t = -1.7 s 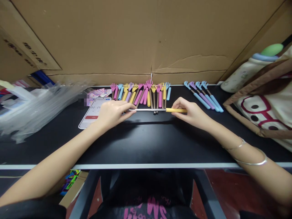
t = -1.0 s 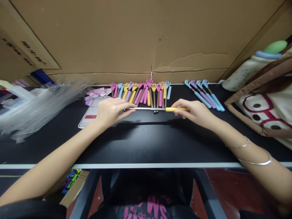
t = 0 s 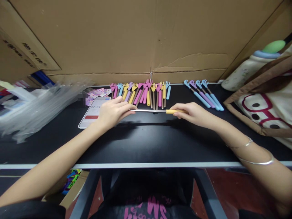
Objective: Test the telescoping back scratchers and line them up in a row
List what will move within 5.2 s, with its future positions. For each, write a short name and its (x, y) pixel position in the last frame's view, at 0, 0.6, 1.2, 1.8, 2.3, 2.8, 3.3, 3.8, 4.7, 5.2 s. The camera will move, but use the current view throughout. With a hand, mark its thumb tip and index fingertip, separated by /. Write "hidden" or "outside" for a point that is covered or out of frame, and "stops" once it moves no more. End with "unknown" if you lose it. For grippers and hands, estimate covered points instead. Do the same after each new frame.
yellow telescoping back scratcher: (157, 111) (158, 108) (157, 109) (156, 113) (156, 111) (157, 111) (157, 115) (157, 114) (157, 111) (157, 117)
right hand: (173, 114)/(171, 115) (174, 109)/(171, 106) (173, 111)/(169, 109) (170, 115)/(170, 116) (171, 112)/(169, 111) (172, 112)/(171, 110) (172, 117)/(170, 123) (171, 115)/(171, 117) (171, 111)/(171, 111) (168, 118)/(170, 127)

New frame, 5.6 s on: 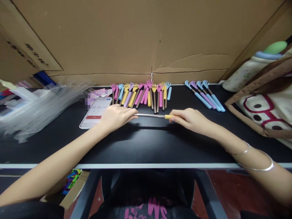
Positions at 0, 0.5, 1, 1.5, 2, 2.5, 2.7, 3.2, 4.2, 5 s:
yellow telescoping back scratcher: (157, 116) (158, 116) (158, 114) (157, 120) (158, 116) (158, 113) (157, 109) (156, 113) (156, 116) (155, 118)
left hand: (138, 115)/(132, 115) (140, 119)/(138, 125) (138, 114)/(134, 113) (140, 116)/(134, 115) (140, 118)/(136, 122) (141, 115)/(139, 116) (138, 112)/(138, 109) (137, 113)/(139, 110) (140, 118)/(143, 118) (140, 118)/(141, 114)
right hand: (169, 117)/(170, 122) (171, 116)/(173, 113) (168, 116)/(170, 112) (165, 121)/(169, 130) (167, 117)/(171, 116) (170, 113)/(172, 108) (174, 109)/(176, 107) (171, 113)/(174, 117) (171, 115)/(171, 115) (167, 120)/(167, 122)

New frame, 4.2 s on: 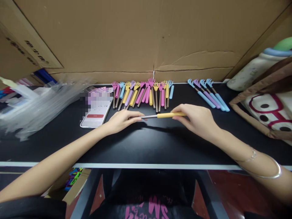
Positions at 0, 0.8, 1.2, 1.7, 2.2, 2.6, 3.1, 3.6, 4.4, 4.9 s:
yellow telescoping back scratcher: (157, 116) (157, 118) (157, 116) (157, 116) (157, 115) (162, 106) (160, 111) (160, 112) stops
left hand: (142, 118)/(145, 118) (142, 118)/(142, 113) (143, 117)/(142, 113) (144, 118)/(144, 117) (143, 117)/(143, 115) (136, 109)/(133, 109) (139, 113)/(140, 109) (138, 113)/(142, 109) (141, 116)/(140, 113) (142, 116)/(142, 114)
right hand: (173, 115)/(174, 115) (169, 120)/(169, 122) (169, 119)/(169, 119) (171, 117)/(170, 114) (171, 116)/(170, 113) (181, 107)/(178, 104) (176, 112)/(174, 110) (174, 114)/(173, 112) (171, 116)/(172, 117) (172, 115)/(173, 113)

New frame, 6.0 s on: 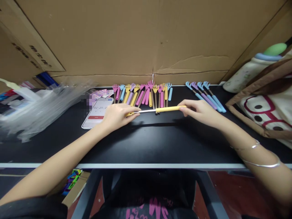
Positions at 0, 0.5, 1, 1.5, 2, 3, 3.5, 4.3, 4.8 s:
yellow telescoping back scratcher: (156, 110) (155, 112) (154, 115) (154, 114) (153, 116) (153, 114) (152, 116) (153, 113) (154, 112)
left hand: (139, 112)/(139, 111) (137, 112)/(137, 110) (138, 115)/(138, 113) (138, 114)/(138, 113) (139, 117)/(141, 116) (140, 115)/(140, 113) (140, 116)/(139, 113) stops
right hand: (178, 109)/(179, 112) (175, 112)/(177, 118) (176, 112)/(182, 124) (174, 111)/(181, 121) (175, 115)/(180, 120) (177, 113)/(179, 119) (172, 113)/(178, 124) (172, 113)/(174, 117) (174, 114)/(175, 113)

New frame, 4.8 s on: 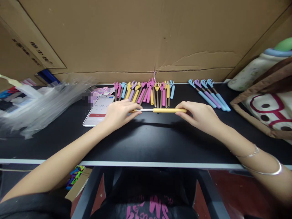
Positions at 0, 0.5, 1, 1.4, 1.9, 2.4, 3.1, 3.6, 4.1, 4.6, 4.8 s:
yellow telescoping back scratcher: (156, 110) (156, 111) (156, 113) (158, 111) (157, 112) (157, 114) (161, 111) (160, 117) (160, 119) stops
left hand: (141, 111)/(140, 109) (140, 110)/(138, 110) (141, 112)/(140, 111) (140, 112)/(142, 110) (140, 112)/(140, 111) (141, 113)/(142, 112) (139, 111)/(140, 108) (139, 118)/(138, 112) (140, 120)/(139, 116) stops
right hand: (177, 112)/(177, 111) (176, 114)/(177, 113) (175, 117)/(176, 116) (179, 113)/(179, 112) (176, 114)/(175, 114) (176, 113)/(174, 116) (182, 112)/(181, 112) (181, 118)/(182, 118) (182, 120)/(182, 120) stops

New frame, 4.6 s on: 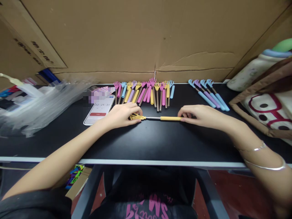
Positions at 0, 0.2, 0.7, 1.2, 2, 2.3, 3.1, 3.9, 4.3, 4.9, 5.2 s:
right hand: (182, 120)/(181, 119) (183, 120)/(182, 119) (185, 121)/(186, 119) (184, 120)/(185, 119) (191, 109)/(189, 113) (188, 114)/(187, 116) (186, 113)/(184, 115) (181, 115)/(181, 115) (181, 118)/(183, 117) stops

